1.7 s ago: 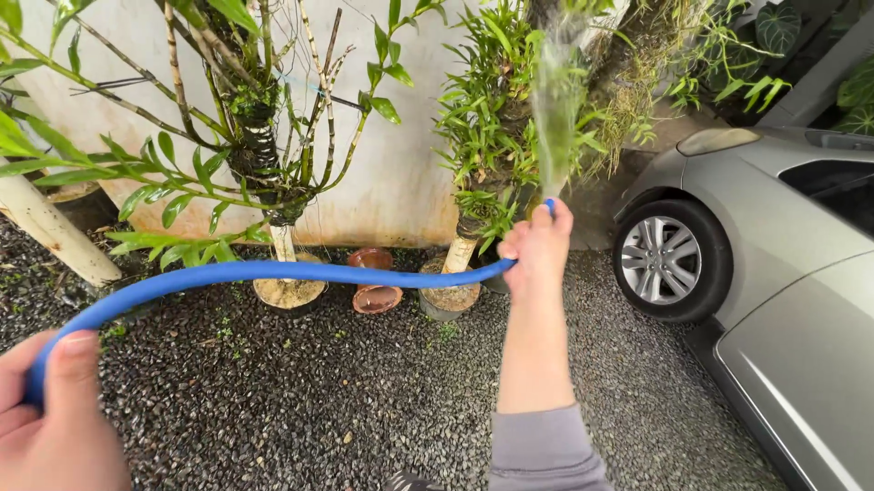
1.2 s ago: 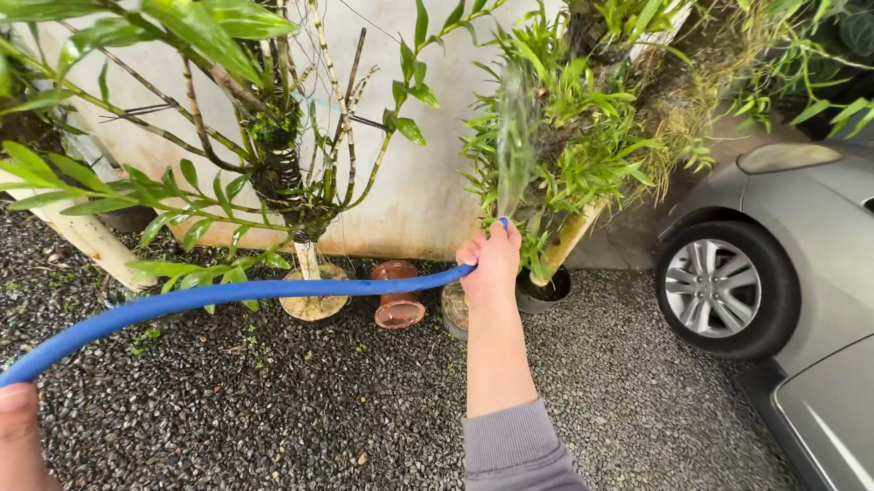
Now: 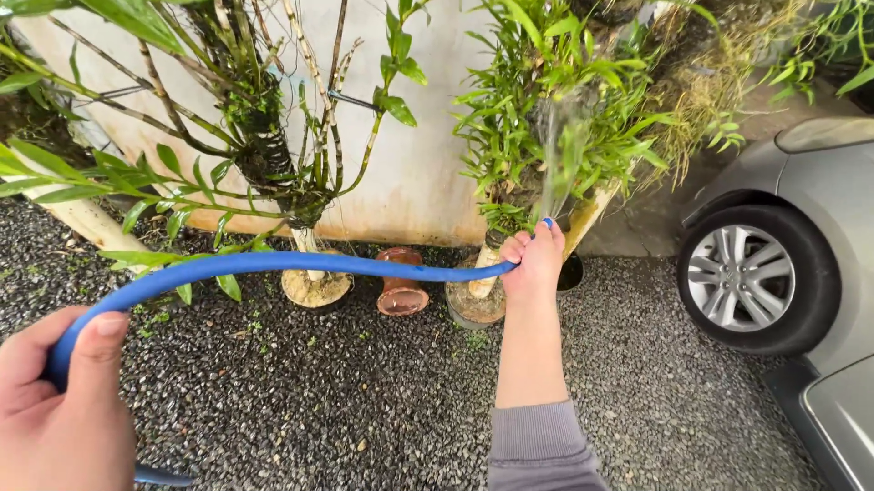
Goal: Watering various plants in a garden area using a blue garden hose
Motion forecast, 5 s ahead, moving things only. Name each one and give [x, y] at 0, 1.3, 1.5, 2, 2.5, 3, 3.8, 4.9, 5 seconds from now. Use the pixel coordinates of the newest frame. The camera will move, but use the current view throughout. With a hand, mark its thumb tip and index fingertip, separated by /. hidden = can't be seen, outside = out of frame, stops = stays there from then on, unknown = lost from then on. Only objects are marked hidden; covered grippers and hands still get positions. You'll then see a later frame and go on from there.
blue garden hose: [280, 261] [249, 229] [236, 229] [243, 230] [274, 253] [236, 180] outside outside outside
left hand: [108, 314]/[93, 316] [88, 241]/[77, 239] [72, 232]/[65, 232] [81, 224]/[77, 222] [128, 242]/[119, 229] [28, 181]/[44, 178] outside/[17, 76] outside outside
right hand: [544, 227]/[545, 218] [486, 261]/[486, 260] [477, 265]/[482, 252] [511, 273]/[516, 263] [490, 331]/[492, 315] [560, 132]/[574, 120] outside outside outside

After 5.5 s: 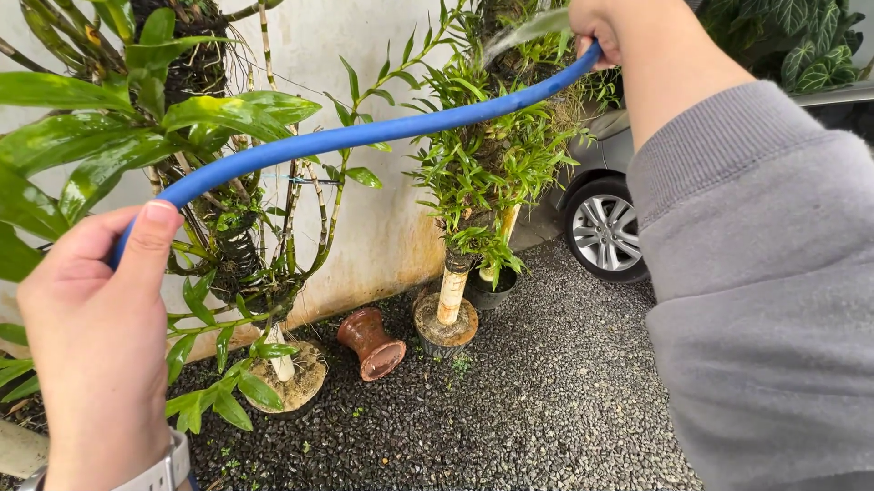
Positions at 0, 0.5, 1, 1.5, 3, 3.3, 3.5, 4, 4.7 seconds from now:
blue garden hose: [355, 135] [357, 142] [347, 217] [331, 245] [307, 264] [318, 294] [322, 323] [347, 358] [454, 325]
left hand: [162, 204]/[165, 209] [174, 213]/[174, 216] [209, 267]/[211, 267] [214, 283]/[209, 282] [176, 306]/[161, 309] [217, 324]/[203, 322] [233, 348]/[218, 343] [265, 387]/[250, 381] [408, 366]/[389, 364]
right hand: [585, 23]/[586, 28] [575, 50]/[578, 51] [533, 181]/[543, 182] [514, 222]/[510, 232] [494, 248]/[487, 250] [484, 296]/[486, 303] [484, 320]/[477, 318] [513, 339]/[510, 329] [567, 254]/[561, 247]

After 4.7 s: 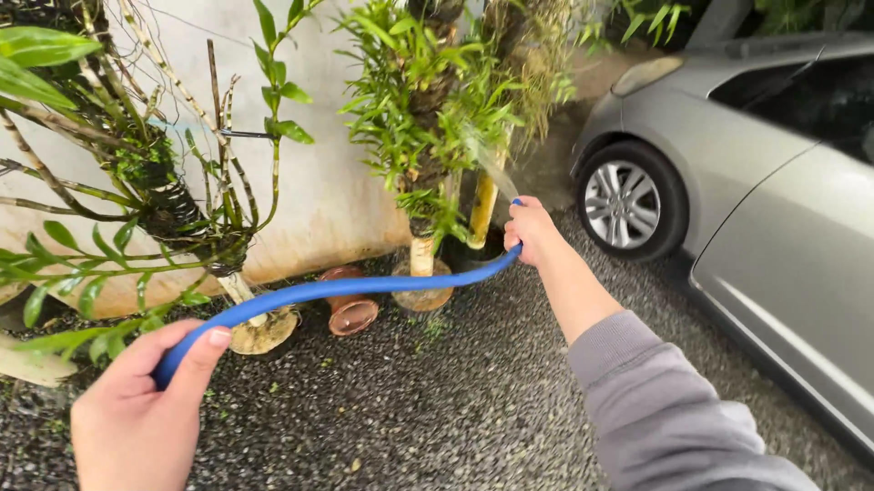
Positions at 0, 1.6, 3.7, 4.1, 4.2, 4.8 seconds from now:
blue garden hose: [341, 286] [508, 265] [631, 342] [699, 269] [704, 225] [701, 126]
right hand: [518, 209]/[513, 200] [594, 38]/[584, 28] [657, 91]/[642, 82] outside outside outside

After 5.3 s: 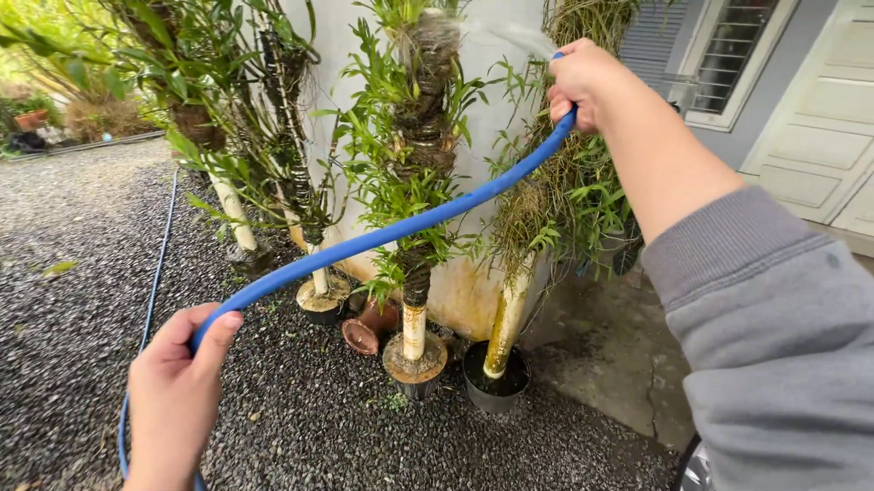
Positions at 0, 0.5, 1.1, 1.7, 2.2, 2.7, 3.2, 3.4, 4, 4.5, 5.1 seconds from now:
blue garden hose: [389, 233] [384, 177] [374, 145] [345, 257] [330, 299] [331, 349] [293, 386] [292, 397] [304, 411] [285, 419] [274, 316]
left hand: [233, 321]/[234, 316] [236, 240]/[238, 239] [228, 197]/[229, 197] [242, 299]/[229, 293] [213, 345]/[189, 335] [221, 391]/[199, 383] [154, 456]/[134, 454] [164, 464]/[141, 461] [207, 465]/[179, 457] [184, 467]/[158, 461] [99, 401]/[73, 397]
right hand: [556, 72]/[546, 65] [583, 50]/[564, 54] [564, 50]/[555, 53] [510, 196]/[504, 188] [528, 251]/[519, 249] [514, 306]/[516, 303] [493, 327]/[491, 318] [493, 338]/[493, 332] [495, 368]/[496, 369] [467, 387]/[463, 379] [471, 216]/[466, 202]

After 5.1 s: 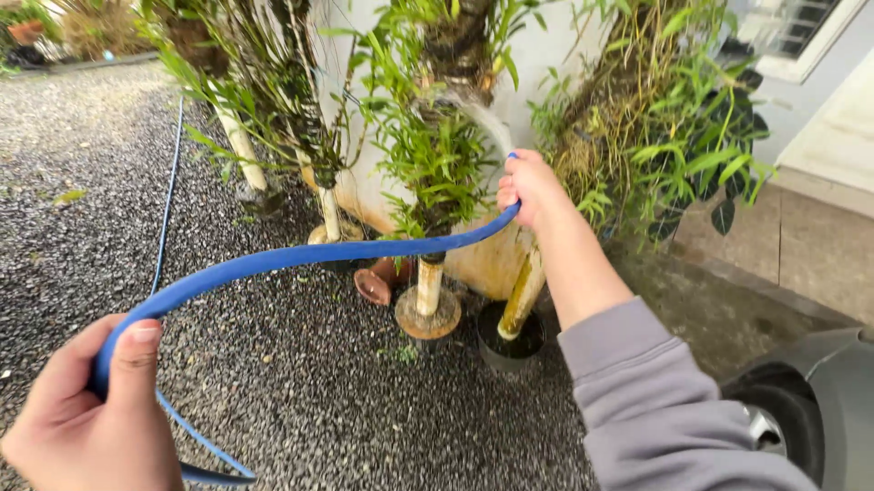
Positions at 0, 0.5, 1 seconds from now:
blue garden hose: [307, 254] [344, 208] [385, 159]
left hand: [145, 322]/[120, 315] [177, 288]/[152, 279] [224, 242]/[205, 231]
right hand: [511, 168]/[506, 152] [553, 58]/[542, 41] outside

